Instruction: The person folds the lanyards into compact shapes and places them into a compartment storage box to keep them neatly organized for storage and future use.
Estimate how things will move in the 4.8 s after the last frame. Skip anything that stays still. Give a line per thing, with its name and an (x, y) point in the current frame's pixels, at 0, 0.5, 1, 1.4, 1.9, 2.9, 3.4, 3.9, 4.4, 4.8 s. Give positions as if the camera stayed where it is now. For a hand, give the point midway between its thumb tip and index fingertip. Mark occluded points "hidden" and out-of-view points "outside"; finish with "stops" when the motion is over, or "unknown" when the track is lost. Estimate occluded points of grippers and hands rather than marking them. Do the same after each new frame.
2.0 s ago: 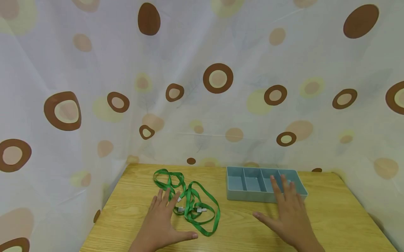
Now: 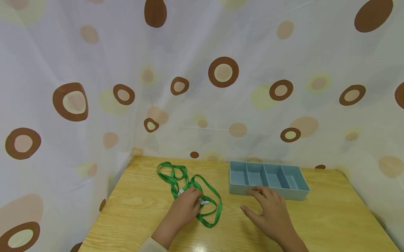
green lanyard with white clip: (207, 202) (208, 201) (209, 202) (209, 203) (210, 203) (212, 207) (215, 213) (219, 214) (220, 213) (221, 209)
left hand: (207, 196) (208, 203) (206, 205) (207, 206) (212, 202) (222, 191) (229, 195) (230, 193) (229, 189) (226, 185)
right hand: (245, 197) (244, 198) (244, 198) (244, 198) (243, 199) (232, 194) (224, 192) stops

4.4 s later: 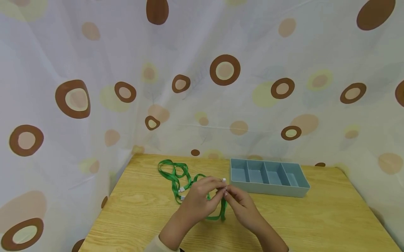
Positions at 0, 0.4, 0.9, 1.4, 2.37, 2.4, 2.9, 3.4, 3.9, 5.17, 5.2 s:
green lanyard with white clip: (222, 210) (222, 207) (222, 202) (222, 197) (222, 201) (222, 201) (224, 199) (224, 198) (229, 194) (235, 182) (235, 182)
left hand: (231, 186) (227, 183) (224, 182) (219, 179) (217, 178) (217, 178) (219, 178) (218, 180) (207, 180) (186, 173) (186, 172)
right hand: (224, 190) (226, 190) (228, 190) (228, 191) (231, 194) (230, 194) (234, 193) (236, 194) (242, 194) (261, 182) (262, 182)

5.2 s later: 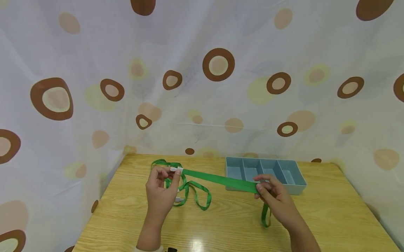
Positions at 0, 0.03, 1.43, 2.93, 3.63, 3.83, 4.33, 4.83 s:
green lanyard with white clip: (230, 183) (230, 183) (226, 184) (227, 177) (227, 175) (226, 178) (226, 187) (227, 194)
left hand: (179, 174) (179, 174) (169, 166) (158, 165) (161, 165) (162, 165) (166, 163) (174, 163)
right hand: (257, 182) (258, 181) (265, 197) (299, 186) (301, 173) (297, 172) (292, 177) (283, 177)

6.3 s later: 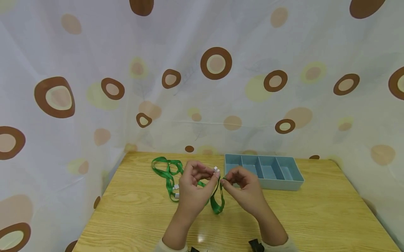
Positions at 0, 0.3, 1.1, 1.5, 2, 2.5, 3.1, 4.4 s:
green lanyard with white clip: (217, 199) (216, 200) (216, 202) (212, 201) (213, 199) (214, 188) (214, 181) (206, 173)
left hand: (217, 170) (219, 171) (224, 176) (225, 177) (222, 172) (215, 164) (202, 155) (188, 156)
right hand: (228, 179) (227, 179) (226, 177) (227, 177) (225, 175) (216, 183) (222, 183) (228, 188)

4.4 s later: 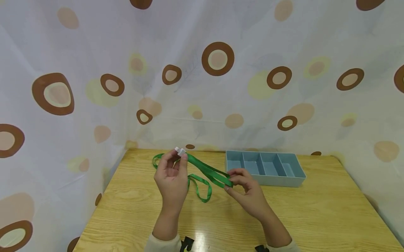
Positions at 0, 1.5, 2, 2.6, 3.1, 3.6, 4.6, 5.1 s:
green lanyard with white clip: (207, 170) (208, 169) (207, 171) (211, 172) (214, 171) (215, 177) (219, 188) (226, 185)
left hand: (189, 153) (186, 153) (182, 157) (183, 157) (186, 159) (193, 161) (218, 173) (228, 180)
right hand: (229, 185) (237, 185) (240, 186) (248, 183) (251, 180) (249, 181) (236, 186) (232, 185)

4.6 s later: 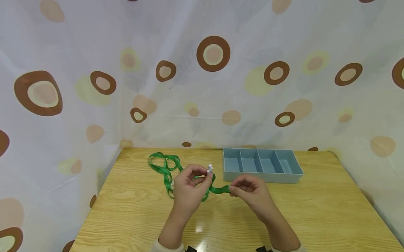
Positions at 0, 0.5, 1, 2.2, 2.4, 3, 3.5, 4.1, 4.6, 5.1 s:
green lanyard with white clip: (216, 188) (223, 184) (224, 185) (226, 185) (226, 184) (227, 186) (226, 190) (225, 187) (223, 183) (216, 177)
left hand: (214, 173) (225, 179) (225, 179) (227, 181) (227, 180) (230, 184) (230, 183) (225, 178) (219, 174) (208, 168)
right hand: (234, 185) (229, 184) (233, 181) (231, 184) (231, 184) (233, 182) (233, 183) (223, 185) (223, 185) (226, 186)

